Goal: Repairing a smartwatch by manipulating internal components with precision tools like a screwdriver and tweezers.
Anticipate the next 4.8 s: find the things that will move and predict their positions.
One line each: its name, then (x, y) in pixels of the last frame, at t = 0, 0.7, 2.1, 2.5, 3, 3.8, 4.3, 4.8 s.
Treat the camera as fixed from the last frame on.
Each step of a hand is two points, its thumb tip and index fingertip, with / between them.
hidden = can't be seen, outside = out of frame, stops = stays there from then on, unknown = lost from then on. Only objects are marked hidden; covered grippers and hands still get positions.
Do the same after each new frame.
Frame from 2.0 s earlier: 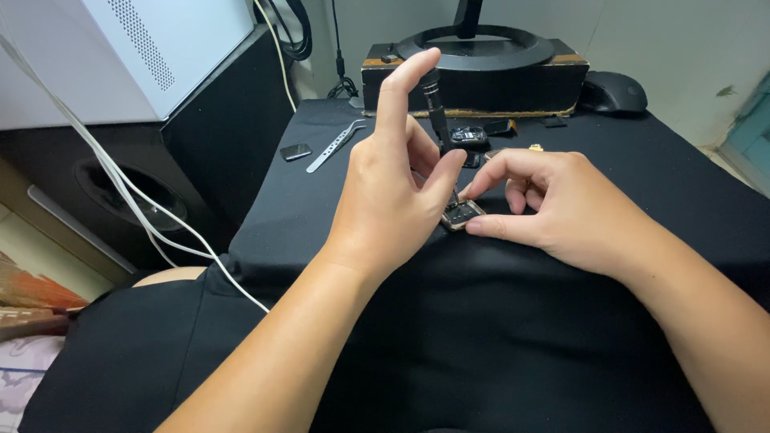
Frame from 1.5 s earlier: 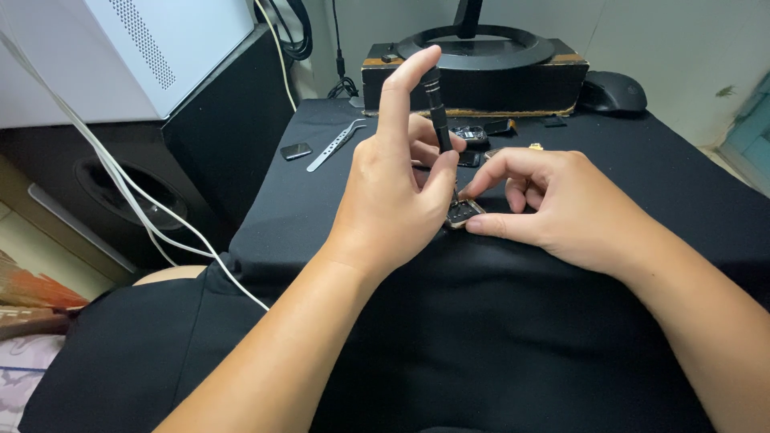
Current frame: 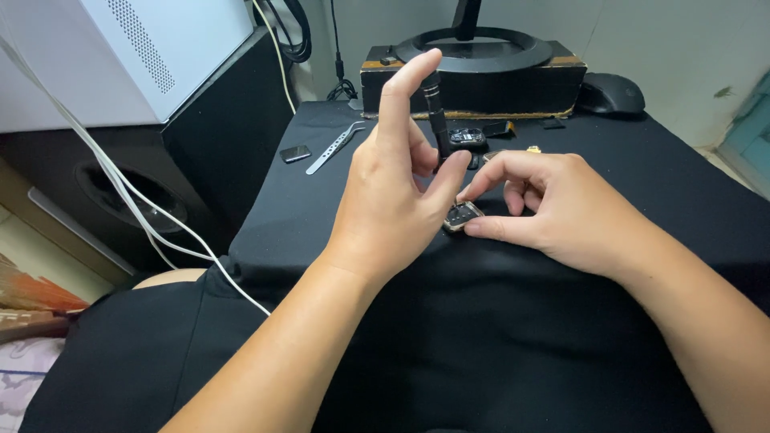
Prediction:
black precision screwdriver: (439, 126) (423, 126) (281, 118) (280, 123) (280, 116) (427, 125) (432, 126) (447, 127)
left hand: (460, 160)/(433, 58) (447, 155)/(398, 54) (308, 130)/(281, 111) (303, 136)/(281, 117) (307, 131)/(283, 109) (449, 145)/(402, 55) (451, 152)/(416, 63) (458, 156)/(442, 55)
right hand: (471, 231)/(469, 208) (470, 230)/(466, 206) (467, 231)/(463, 208) (464, 229)/(462, 209) (468, 231)/(462, 207) (469, 235)/(470, 187) (470, 232)/(480, 183) (472, 231)/(476, 186)

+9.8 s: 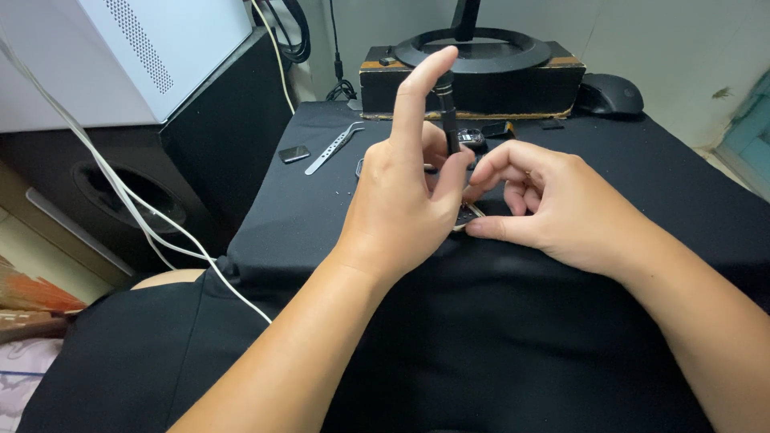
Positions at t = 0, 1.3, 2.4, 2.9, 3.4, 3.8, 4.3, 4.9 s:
black precision screwdriver: (450, 126) (450, 126) (446, 126) (423, 120) (316, 132) (342, 133) (327, 125) (405, 132)
left hand: (457, 158)/(447, 54) (458, 156)/(447, 54) (460, 168)/(433, 53) (449, 147)/(389, 46) (351, 153)/(328, 122) (367, 154)/(354, 134) (355, 139)/(332, 119) (428, 161)/(371, 58)

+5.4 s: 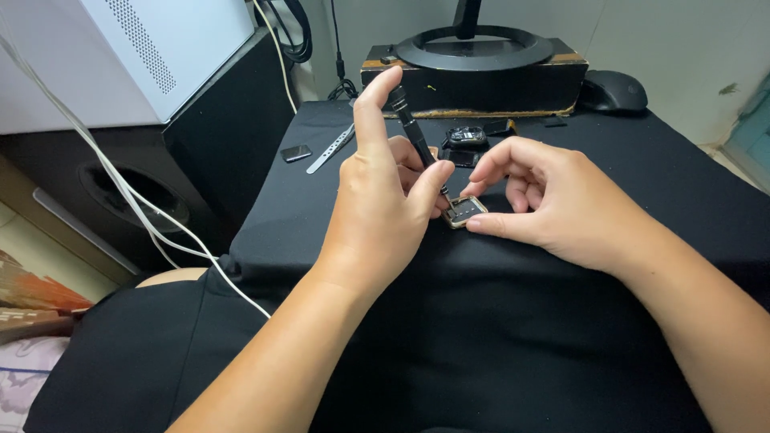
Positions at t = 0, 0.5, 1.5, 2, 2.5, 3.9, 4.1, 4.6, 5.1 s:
black precision screwdriver: (416, 137) (452, 138) (440, 135) (439, 136) stops
left hand: (446, 169)/(398, 75) (450, 173)/(459, 61) (441, 167)/(432, 63) (451, 169)/(433, 66) (450, 169)/(430, 62) stops
right hand: (469, 227)/(473, 188) (470, 227)/(475, 197) (473, 230)/(463, 201) (471, 231)/(463, 202) (471, 231)/(463, 203) (471, 231)/(464, 205) (471, 232)/(464, 206) (470, 232)/(463, 204) (470, 232)/(460, 220)

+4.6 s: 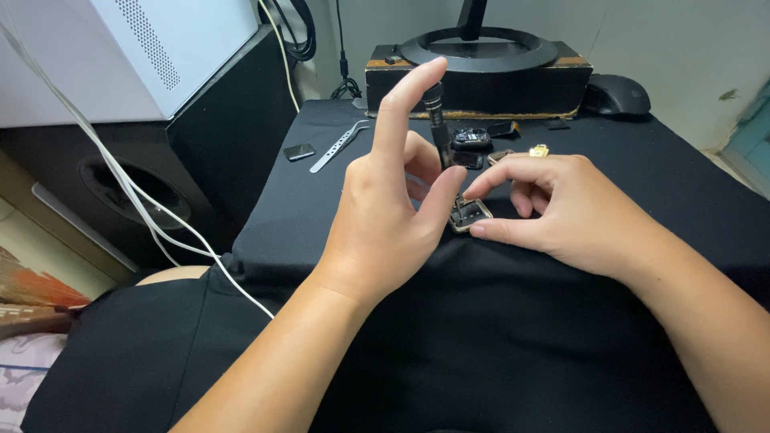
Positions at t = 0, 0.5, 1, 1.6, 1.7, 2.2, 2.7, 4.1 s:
black precision screwdriver: (442, 137) (441, 137) (439, 137) (440, 137) (438, 136) (437, 137) (427, 137) (331, 119)
left hand: (455, 173)/(435, 66) (456, 171)/(436, 63) (455, 173)/(430, 66) (461, 171)/(432, 68) (457, 168)/(432, 66) (453, 168)/(428, 67) (446, 172)/(410, 68) (364, 136)/(312, 72)
right hand: (474, 233)/(468, 206) (474, 234)/(464, 222) (473, 234)/(462, 221) (473, 234)/(463, 214) stops

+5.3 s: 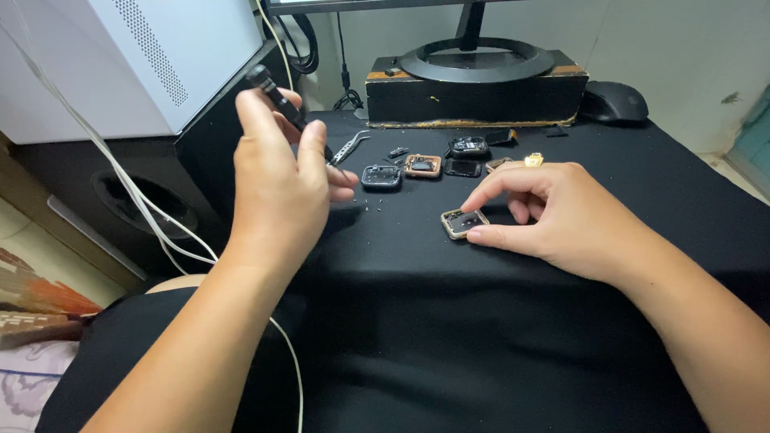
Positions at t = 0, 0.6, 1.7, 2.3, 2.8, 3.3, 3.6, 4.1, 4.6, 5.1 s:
black precision screwdriver: (296, 120) (423, 148) (463, 145) stops
left hand: (313, 123)/(298, 111) (438, 169)/(407, 93) (456, 172)/(469, 74) (468, 177)/(469, 75) (463, 183)/(471, 79) (456, 180)/(465, 73) (462, 182)/(468, 73) (467, 190)/(474, 73) (461, 180)/(470, 69) (465, 187)/(470, 75)

